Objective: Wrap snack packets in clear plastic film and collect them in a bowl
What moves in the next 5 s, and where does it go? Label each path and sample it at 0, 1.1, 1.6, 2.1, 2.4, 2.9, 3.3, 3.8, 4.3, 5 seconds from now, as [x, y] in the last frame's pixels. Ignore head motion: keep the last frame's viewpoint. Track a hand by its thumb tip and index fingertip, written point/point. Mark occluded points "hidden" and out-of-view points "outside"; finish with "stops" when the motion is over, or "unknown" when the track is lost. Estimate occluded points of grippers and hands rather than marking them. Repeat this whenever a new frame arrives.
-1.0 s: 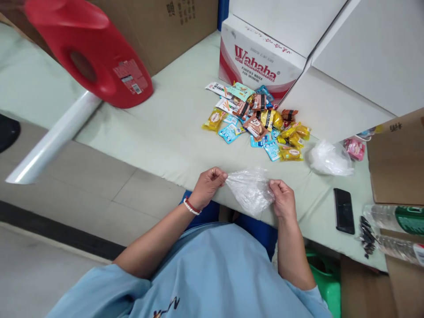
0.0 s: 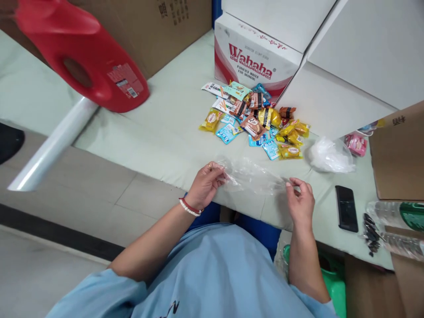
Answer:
clear plastic film sheet: [255, 178] [236, 174] [241, 168] [238, 175] [237, 173] [221, 175] stops
brown snack packet: [252, 126] [252, 126] [252, 126] [252, 126] [252, 126] [252, 126] [266, 119] [230, 164] [235, 168] [235, 168]
brown snack packet with black stripe: [238, 109] [238, 109] [238, 109] [238, 109] [238, 109] [238, 109] [238, 109] [238, 109] [238, 109] [244, 142]
left hand: [227, 167]/[219, 171] [236, 190]/[229, 193] [211, 176]/[218, 180] [223, 187]/[228, 166] [220, 176]/[226, 161] [219, 177]/[220, 157] stops
right hand: [286, 184]/[288, 180] [273, 163]/[275, 167] [264, 172]/[262, 159] [278, 222]/[272, 223] [274, 191]/[269, 182] [269, 163]/[266, 162] [261, 124]/[261, 116] [235, 163]/[232, 152] [235, 124]/[240, 119] [244, 148]/[241, 130]

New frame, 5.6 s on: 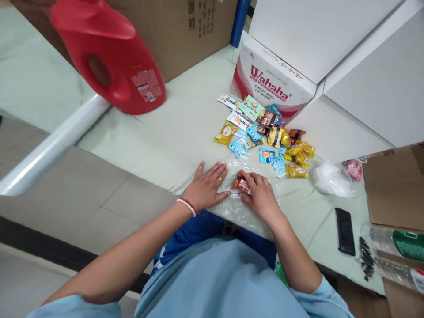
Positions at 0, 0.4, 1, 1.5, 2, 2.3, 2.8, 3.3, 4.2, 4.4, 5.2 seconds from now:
clear plastic film sheet: [242, 201] [242, 201] [252, 200] [260, 193] [253, 184] [251, 182] [260, 179] [259, 182] [260, 192] [262, 193] [251, 189]
brown snack packet with black stripe: [242, 184] [243, 187] [250, 188] [250, 188] [250, 188] [250, 188] [255, 189] [255, 190] [248, 186] stops
left hand: [230, 191]/[232, 169] [230, 191]/[231, 169] [215, 204]/[230, 191] [218, 194]/[218, 196] [210, 158]/[207, 157] [252, 215]/[263, 216] [250, 192]/[258, 188] [250, 192]/[255, 187] [232, 181]/[237, 177] [237, 177]/[245, 154] [216, 177]/[221, 178]
right hand: [242, 192]/[241, 170] [246, 195]/[242, 175] [254, 240]/[254, 219] [276, 216]/[272, 216] [272, 186]/[273, 196] [271, 185]/[273, 196] [264, 163]/[264, 156] [260, 163]/[261, 163] [247, 196]/[236, 190] [245, 196]/[234, 193] [246, 195]/[233, 195]

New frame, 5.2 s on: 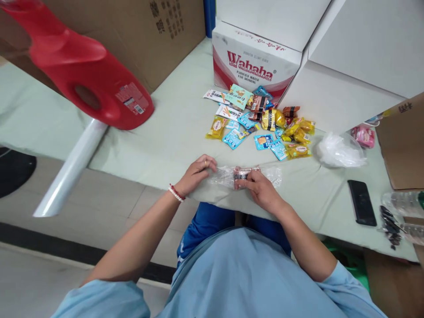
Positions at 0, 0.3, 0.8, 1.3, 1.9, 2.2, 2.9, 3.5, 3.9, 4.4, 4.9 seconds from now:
clear plastic film sheet: [244, 176] [248, 175] [259, 174] [264, 175] [268, 175] [265, 175] [243, 173] [268, 177] [357, 169] [354, 145] [352, 132]
brown snack packet with black stripe: [246, 176] [245, 176] [250, 171] [254, 175] [258, 173] [255, 174] [243, 173] [268, 177] [357, 169] [354, 145] [352, 132]
left hand: [213, 171]/[219, 172] [229, 181]/[228, 176] [245, 176]/[249, 176] [249, 182]/[256, 174] [250, 180]/[256, 171] [251, 179]/[256, 171] [237, 173]/[235, 168] [269, 201]/[277, 196] [247, 193]/[256, 190] [234, 183]/[241, 178] [233, 183]/[241, 177]
right hand: [246, 183]/[233, 185] [247, 183]/[235, 184] [247, 185]/[235, 184] [273, 193]/[264, 188] [282, 172]/[280, 172] [273, 171]/[272, 172] [252, 171]/[245, 169] [274, 183]/[269, 184] [365, 176]/[359, 178] unknown

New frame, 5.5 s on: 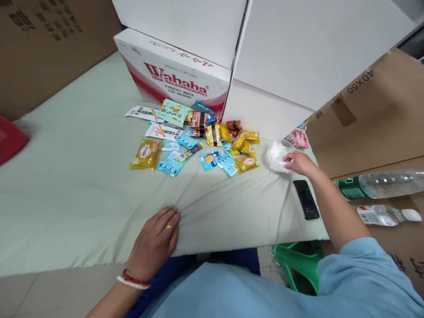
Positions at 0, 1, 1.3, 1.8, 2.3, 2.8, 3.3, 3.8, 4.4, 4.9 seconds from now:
clear plastic film sheet: hidden hidden hidden hidden [272, 178] [234, 208] [219, 218] [205, 219] [190, 230] [182, 222]
left hand: [175, 224]/[184, 215] [175, 226]/[184, 216] [175, 225]/[184, 216] [175, 225]/[184, 216] [175, 225]/[185, 216] [210, 239]/[208, 221] [215, 233]/[211, 224] [198, 225]/[196, 228] [171, 226]/[174, 236] [152, 213]/[157, 223]
right hand: [285, 165]/[286, 161] [263, 185]/[262, 181] [255, 185]/[258, 185] [271, 180]/[272, 182] [271, 173]/[270, 171] [227, 220]/[231, 211] [215, 223]/[219, 219] [215, 223]/[218, 221] [215, 220]/[215, 207] [215, 236]/[207, 238]

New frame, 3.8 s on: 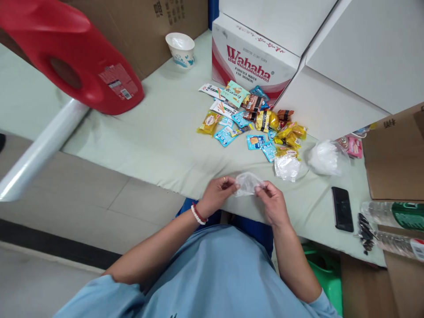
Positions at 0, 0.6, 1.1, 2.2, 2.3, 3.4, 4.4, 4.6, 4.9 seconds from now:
clear plastic film sheet: [247, 184] [238, 185] [231, 179] [221, 187] [227, 189] [231, 175] [232, 177] [233, 175] [241, 175]
left hand: [242, 185]/[237, 189] [229, 175]/[223, 187] [216, 163]/[212, 174] [225, 176]/[218, 183] [228, 177]/[221, 184] [208, 160]/[219, 173] [229, 181]/[234, 182] [227, 164]/[229, 153] [230, 170]/[239, 156]
right hand: [255, 189]/[255, 190] [257, 186]/[257, 178] [253, 198]/[248, 197] [253, 178]/[254, 175] [239, 190]/[241, 177] [278, 171]/[282, 170] [255, 186]/[257, 188] [254, 195]/[256, 198] [248, 189]/[262, 169]

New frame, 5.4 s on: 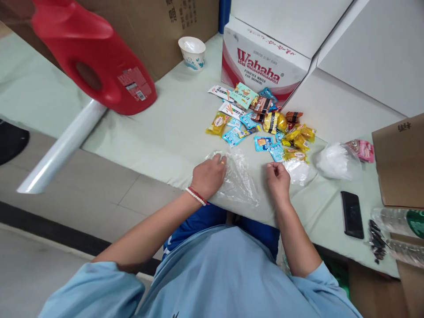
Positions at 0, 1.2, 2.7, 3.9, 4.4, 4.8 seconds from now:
clear plastic film sheet: [238, 177] [243, 169] [240, 188] stops
yellow snack packet: [301, 142] [301, 142] [246, 167] [244, 172] stops
left hand: [226, 167]/[226, 158] [226, 165]/[223, 154] [232, 163]/[232, 150] [230, 163]/[231, 150] unknown

